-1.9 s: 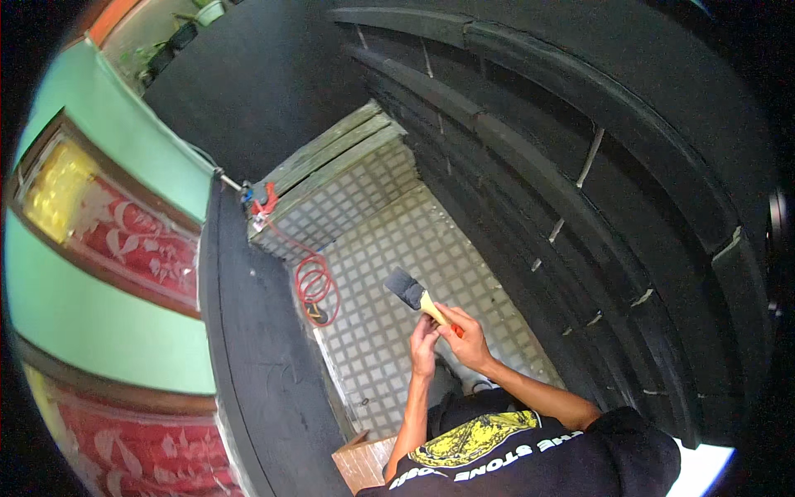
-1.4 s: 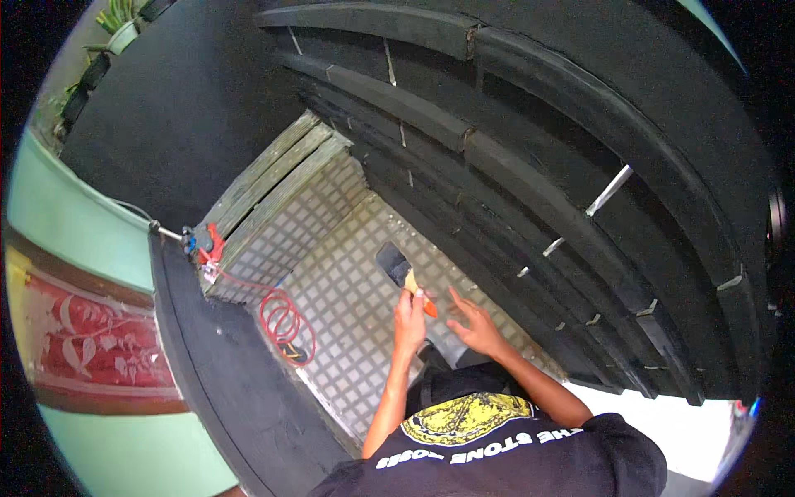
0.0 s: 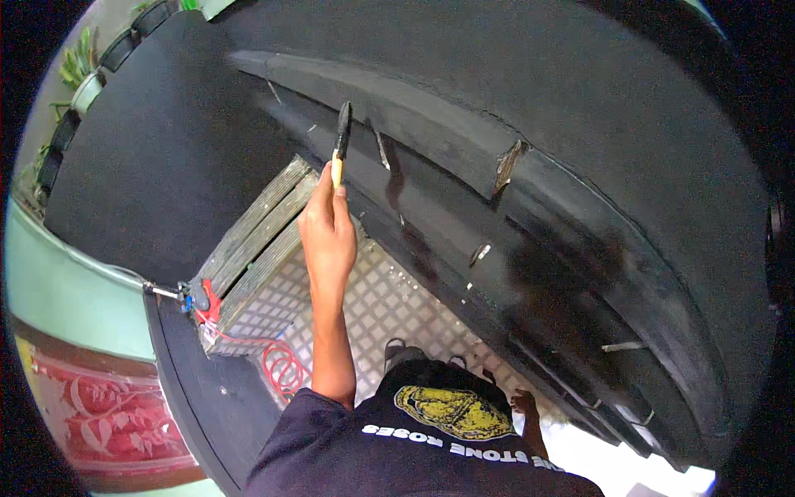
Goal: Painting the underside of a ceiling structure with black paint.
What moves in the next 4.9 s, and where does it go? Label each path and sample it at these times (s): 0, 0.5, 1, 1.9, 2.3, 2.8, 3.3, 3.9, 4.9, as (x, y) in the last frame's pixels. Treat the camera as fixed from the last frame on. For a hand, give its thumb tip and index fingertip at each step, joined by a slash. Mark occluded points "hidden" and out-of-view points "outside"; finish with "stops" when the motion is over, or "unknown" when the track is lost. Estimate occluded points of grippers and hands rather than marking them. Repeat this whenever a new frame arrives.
paintbrush with orange-tipped wooden handle: (338, 162) (435, 229) (413, 195) (382, 253) (438, 210) (449, 249) (503, 292) (369, 181) (360, 154)
left hand: (344, 189)/(334, 168) (413, 261)/(420, 218) (397, 225)/(403, 185) (380, 288)/(377, 264) (370, 273)/(372, 255) (348, 178)/(356, 159) (361, 201)/(370, 171) (362, 205)/(371, 172) (364, 212)/(374, 176)
right hand: (521, 390)/(511, 389) (485, 392)/(486, 381) (442, 410)/(442, 405) (384, 248)/(387, 224) (436, 193)/(448, 179) (440, 231)/(458, 231) (496, 266)/(516, 270) (366, 170)/(373, 164) (356, 145)/(365, 138)

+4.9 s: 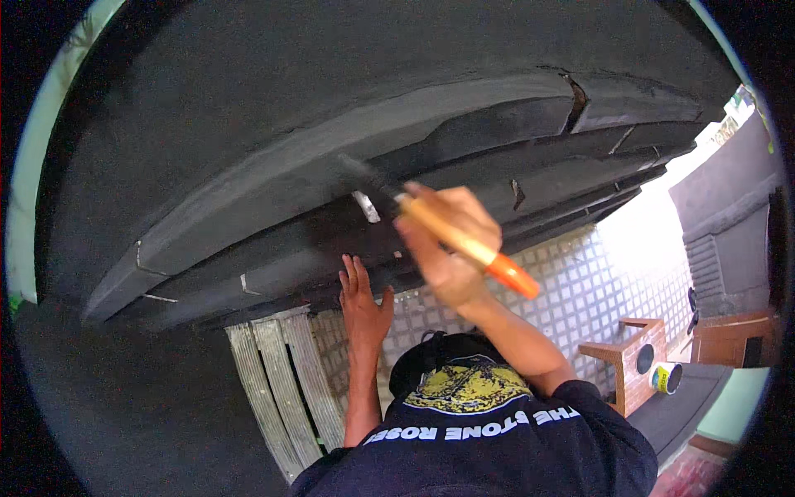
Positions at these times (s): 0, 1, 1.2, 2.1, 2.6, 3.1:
paintbrush with orange-tipped wooden handle: (435, 222) (483, 206) (606, 177) (601, 166) (385, 253) (611, 179)
right hand: (412, 222)/(419, 205) (459, 206)/(464, 196) (587, 172)/(592, 164) (580, 159)/(585, 151) (370, 251)/(374, 235) (591, 168)/(597, 163)

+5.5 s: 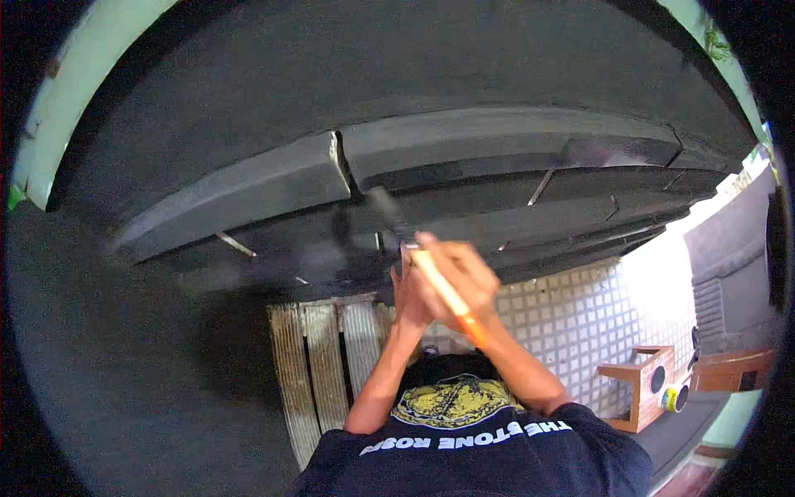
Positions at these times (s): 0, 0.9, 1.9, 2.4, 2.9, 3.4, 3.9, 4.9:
paintbrush with orange-tipped wooden handle: (429, 268) (401, 266) (385, 259) (517, 238) (406, 258) (429, 257) (395, 253) (600, 220)
left hand: (424, 272)/(423, 240) (439, 246)/(420, 227) (435, 243)/(414, 223) (442, 280)/(428, 236) (408, 259)/(410, 239) (435, 268)/(428, 244) (447, 273)/(435, 234) (425, 291)/(406, 252)
right hand: (432, 263)/(439, 241) (396, 264)/(395, 231) (377, 254)/(368, 215) (503, 234)/(517, 204) (399, 253)/(402, 217) (417, 259)/(424, 216) (392, 233)/(378, 185) (589, 216)/(600, 184)

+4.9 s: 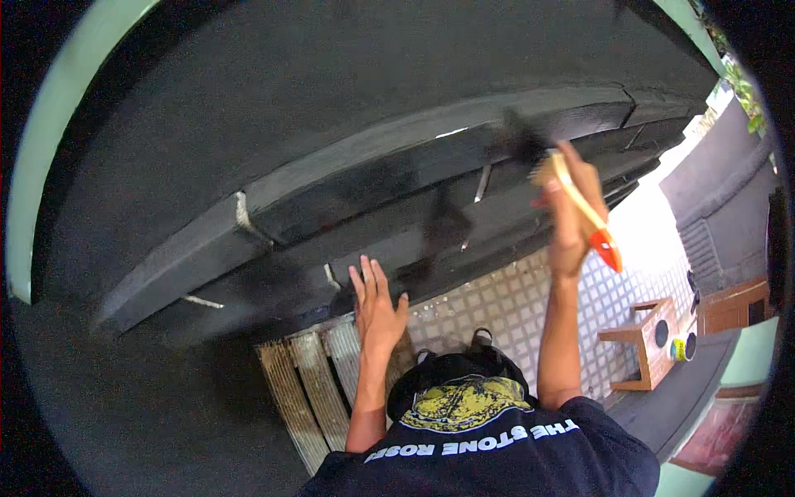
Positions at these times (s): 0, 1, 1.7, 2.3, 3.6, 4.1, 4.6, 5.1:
paintbrush with orange-tipped wooden handle: (566, 186) (598, 242) (519, 270) (431, 310) (492, 253) (361, 261) (498, 218) (432, 222)
left hand: (401, 299)/(372, 264) (364, 323)/(332, 302) (343, 331)/(316, 316) (342, 331)/(313, 315) (383, 310)/(355, 281) (350, 286)/(345, 264) (406, 287)/(381, 248) (396, 279)/(377, 241)
right hand: (554, 184)/(559, 148) (587, 235)/(601, 212) (523, 269)/(531, 239) (432, 304)/(432, 292) (482, 254)/(494, 220) (344, 271)/(335, 238) (478, 224)/(490, 195) (417, 207)/(423, 167)

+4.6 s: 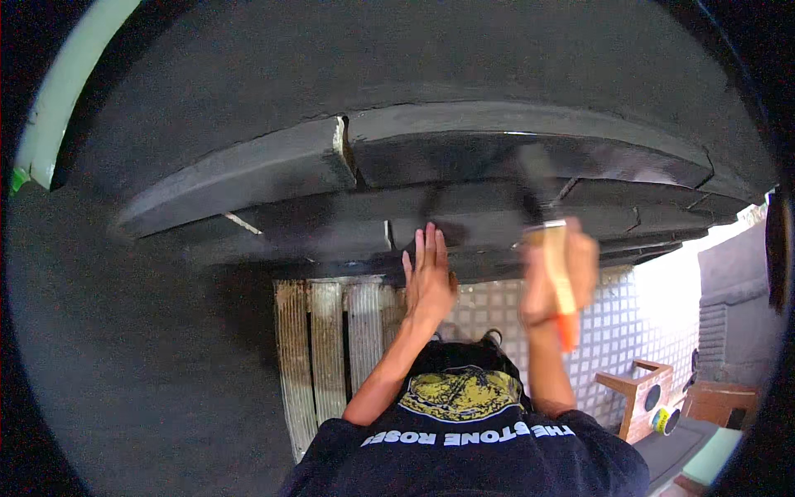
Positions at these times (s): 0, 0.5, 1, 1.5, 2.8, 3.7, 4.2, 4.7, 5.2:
paintbrush with orange-tipped wooden handle: (554, 248) (504, 239) (599, 243) (444, 266) (373, 301) (232, 309) (275, 309) (320, 279) (235, 243)
left hand: (451, 273)/(440, 232) (446, 264)/(440, 227) (452, 275)/(443, 231) (445, 263)/(436, 232) (382, 279)/(365, 267) (234, 280)/(219, 279) (284, 283)/(266, 277) (317, 244)/(287, 239) (245, 206)/(228, 205)
right hand: (536, 248)/(554, 228) (495, 222)/(512, 192) (578, 237)/(611, 212) (440, 264)/(444, 241) (409, 324)/(389, 294) (474, 322)/(463, 304) (482, 323)/(471, 307) (488, 319)/(478, 302) (486, 322)/(478, 304)

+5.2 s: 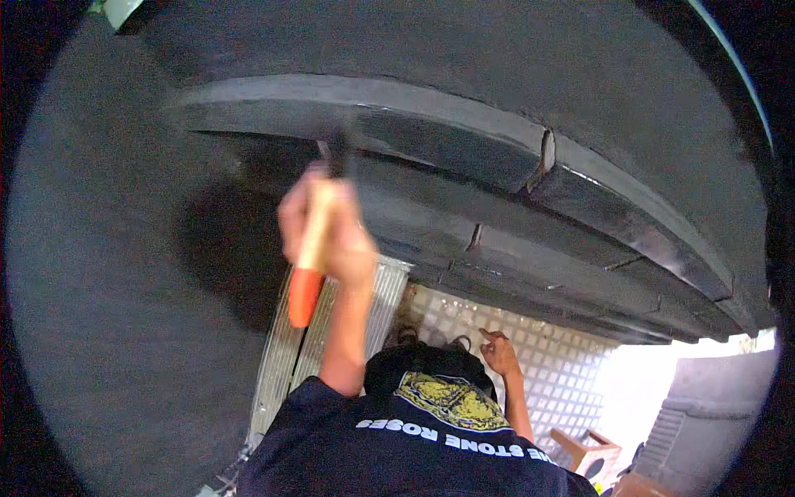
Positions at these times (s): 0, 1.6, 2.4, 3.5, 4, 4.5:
paintbrush with orange-tipped wooden handle: (318, 217) (306, 219) (204, 203) (431, 226) (410, 190) (446, 214)
left hand: (341, 187)/(322, 178) (321, 200)/(305, 187) (234, 167)/(225, 166) (411, 173)/(390, 160) (429, 177)/(416, 162) (470, 185)/(457, 166)
right hand: (482, 347)/(480, 329) (491, 353)/(492, 336) (493, 349)/(491, 333) (485, 362)/(482, 352) (488, 364)/(483, 356) (490, 364)/(484, 360)

